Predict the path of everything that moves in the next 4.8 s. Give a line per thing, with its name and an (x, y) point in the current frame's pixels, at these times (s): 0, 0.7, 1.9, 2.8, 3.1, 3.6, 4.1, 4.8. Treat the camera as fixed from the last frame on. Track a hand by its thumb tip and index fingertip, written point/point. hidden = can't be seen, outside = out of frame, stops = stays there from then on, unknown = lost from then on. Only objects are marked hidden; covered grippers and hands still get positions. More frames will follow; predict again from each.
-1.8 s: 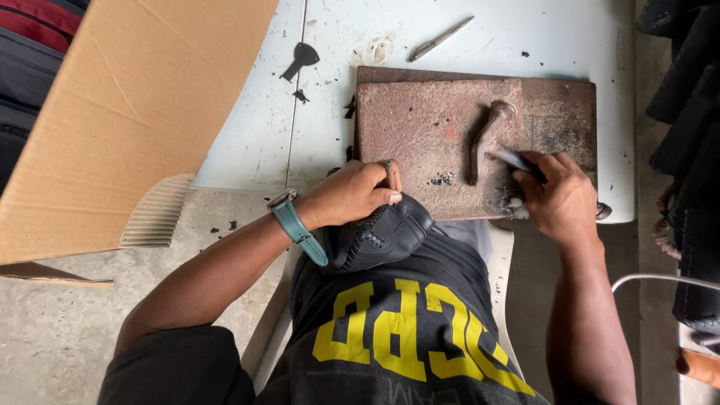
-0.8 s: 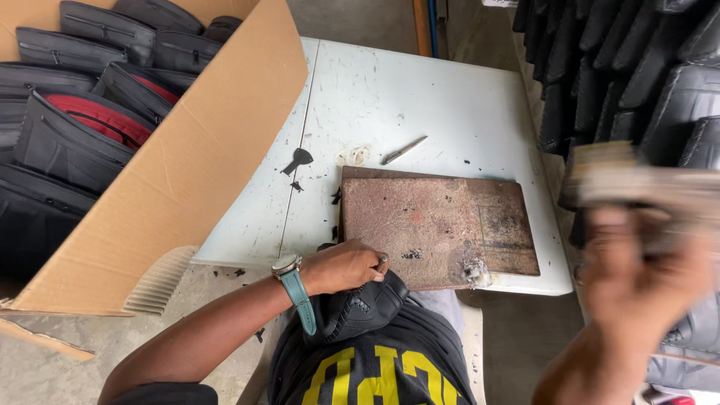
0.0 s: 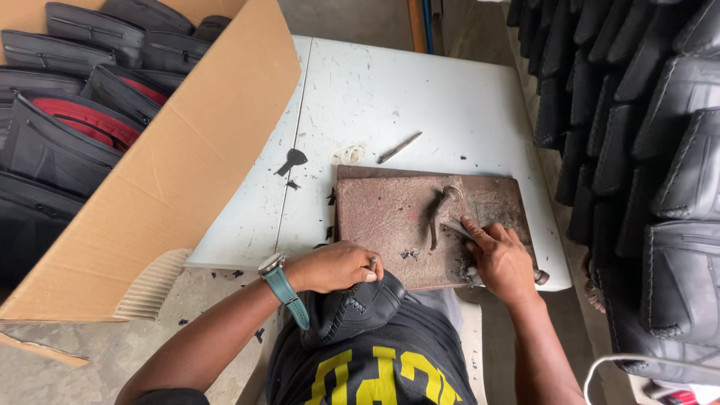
rusty metal hole punch: (372, 264) (368, 271) (326, 170) (327, 182) stops
black stitched leather pouch: (354, 308) (348, 322) (311, 359) (355, 299) (365, 298) (297, 387) (346, 306) (348, 295)
left hand: (375, 278)/(378, 276) (375, 287)/(366, 285) (337, 175)/(315, 186) (351, 279)/(362, 262) (336, 278)/(354, 256) (300, 347)/(310, 334) (361, 267)/(351, 250) (367, 262)/(358, 249)
right hand: (471, 244)/(466, 218) (375, 313)/(391, 284) (371, 357)/(379, 343) (392, 256)/(385, 243) (394, 253)/(388, 238) (342, 380)/(350, 360) (375, 282)/(384, 277) (345, 311)/(344, 284)

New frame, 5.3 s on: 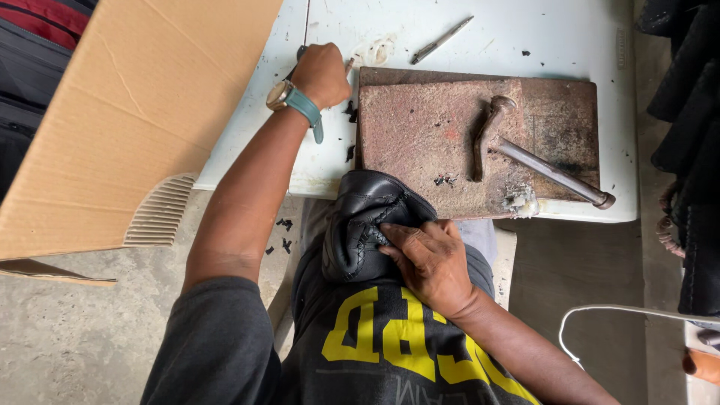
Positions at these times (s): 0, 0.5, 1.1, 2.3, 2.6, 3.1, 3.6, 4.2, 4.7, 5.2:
metal claw hammer: (526, 159) (526, 159) (526, 159) (528, 149) (520, 162) (543, 163) (543, 163) (535, 145) (636, 125) (501, 176)
rusty metal hole punch: (348, 69) (378, 165) (385, 176) (402, 196) (399, 192) (406, 175) (411, 186) (417, 198) (419, 210) (416, 216)
black stitched leather pouch: (369, 225) (369, 235) (369, 235) (382, 235) (379, 238) (372, 242) (371, 242) (376, 242) stops
left hand: (345, 81)/(334, 78) (395, 183)/(386, 176) (396, 190)/(387, 181) (401, 195)/(400, 191) (401, 197)/(399, 193) (411, 196)/(401, 189) (410, 205)/(403, 195) (413, 213)/(411, 206) (417, 221)/(409, 215) (416, 223)/(409, 216)
right hand: (382, 254)/(385, 230) (383, 252)/(385, 232) (381, 252)/(387, 232) (528, 169)/(534, 156) (521, 167)/(511, 147) (432, 254)/(415, 218) (431, 256)/(413, 220) (530, 154)/(547, 148) (546, 190)/(560, 171) (538, 213)/(537, 206)

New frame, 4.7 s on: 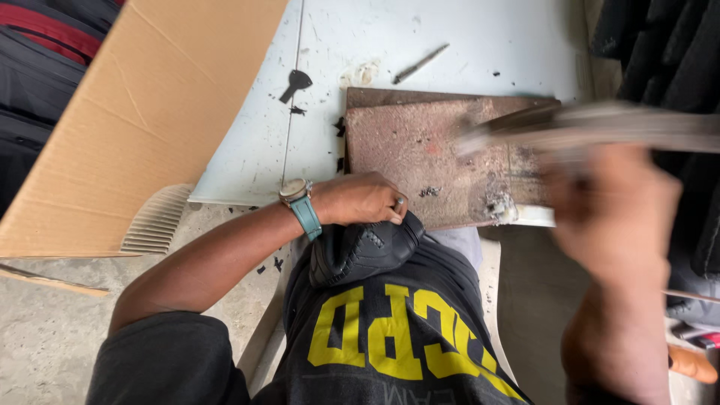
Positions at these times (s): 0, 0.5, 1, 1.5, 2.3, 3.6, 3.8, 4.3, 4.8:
metal claw hammer: (585, 129) (477, 182) (485, 174) (511, 187) stops
rusty metal hole punch: (399, 207) (398, 209) (382, 229) (295, 144) (337, 109) hidden hidden hidden hidden
black stitched leather pouch: (364, 249) (364, 251) (360, 262) (336, 266) (323, 311) (420, 104) (416, 105) (429, 120) (444, 106)
left hand: (401, 225)/(393, 220) (400, 226)/(394, 221) (393, 247)/(394, 239) (310, 151)/(315, 162) (339, 123)/(324, 128) (399, 133)/(362, 92) (397, 132)/(361, 89) (409, 74)/(413, 36) (417, 129)/(405, 72)
right hand: (512, 188)/(523, 169) (509, 211)/(507, 204) (470, 191)/(470, 163) (384, 268)/(370, 223) (382, 317)/(359, 249) (482, 131)/(506, 67) (481, 148)/(491, 67) (438, 177)/(434, 158) (467, 156)/(478, 114)

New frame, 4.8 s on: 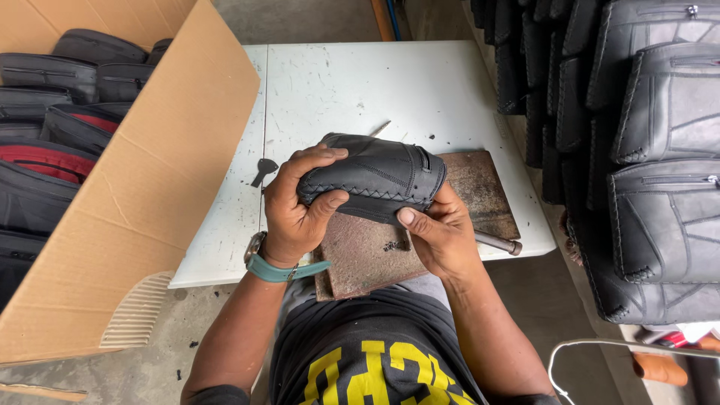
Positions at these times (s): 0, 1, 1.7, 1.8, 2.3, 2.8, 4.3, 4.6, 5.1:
black stitched leather pouch: (371, 177) (373, 199) (340, 194) (341, 180) (351, 189) (360, 205) (318, 299) (333, 295) (327, 290)
left hand: (350, 199)/(333, 157) (338, 189)/(322, 159) (299, 189)/(280, 166) (312, 199)/(283, 175) (319, 198)/(295, 173) (329, 207)/(307, 185) (346, 267)/(342, 250) (347, 271)/(340, 250) (312, 197)/(291, 209)
right hand: (402, 212)/(404, 178) (407, 224)/(383, 187) (415, 192)/(433, 180) (407, 206)/(408, 176) (397, 203)/(403, 173) (399, 207)/(396, 181) (338, 325)/(337, 307) (338, 351)/(332, 340) (337, 347)/(329, 336)

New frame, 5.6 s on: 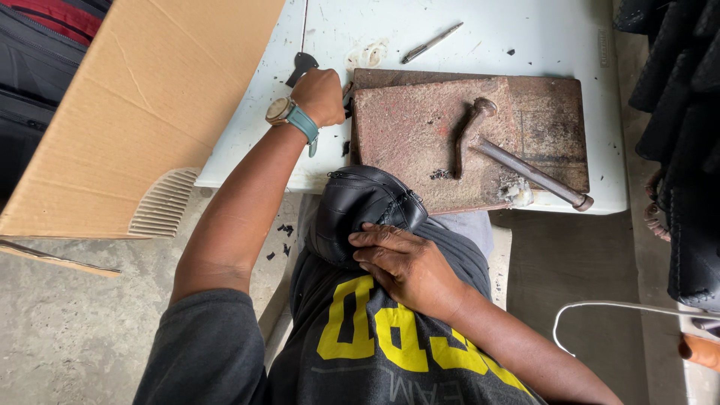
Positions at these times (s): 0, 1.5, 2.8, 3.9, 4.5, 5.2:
metal claw hammer: (514, 163) (514, 163) (544, 127) (535, 162) stops
rusty metal hole punch: (347, 91) (390, 186) (395, 179) (320, 90) (345, 87) (342, 93)
black stitched leather pouch: (362, 211) (376, 226) (380, 227) (335, 236) (335, 258) (365, 198)
left hand: (335, 114)/(328, 102) (401, 193)/(393, 184) (402, 189)/(402, 194) (336, 84)/(319, 105) (342, 96)/(335, 104) (287, 241)/(287, 78)
right hand: (367, 270)/(360, 258) (367, 272)/(363, 258) (544, 153)/(556, 122) (387, 241)/(366, 202) (397, 262)/(379, 213) (458, 150)/(440, 75)

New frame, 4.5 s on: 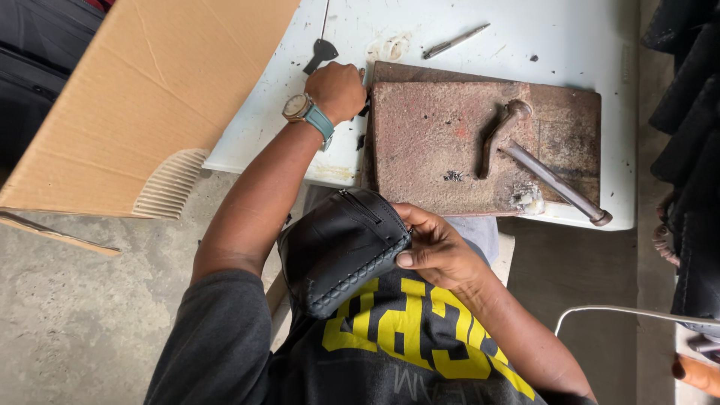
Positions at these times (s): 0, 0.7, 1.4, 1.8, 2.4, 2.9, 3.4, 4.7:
black stitched leather pouch: (341, 253) (385, 200) (383, 24) (488, 102) outside hidden hidden hidden
left hand: (358, 88)/(349, 96) (310, 241)/(321, 71) (321, 39)/outside (437, 160)/(444, 42) outside (89, 105)/(51, 102) (256, 99)/(234, 82) (357, 56)/outside
right hand: (403, 263)/(388, 212) (485, 160)/(474, 82) (571, 78)/outside (536, 111)/(529, 74) (554, 77)/(618, 8) (527, 126)/(553, 75) outside unknown

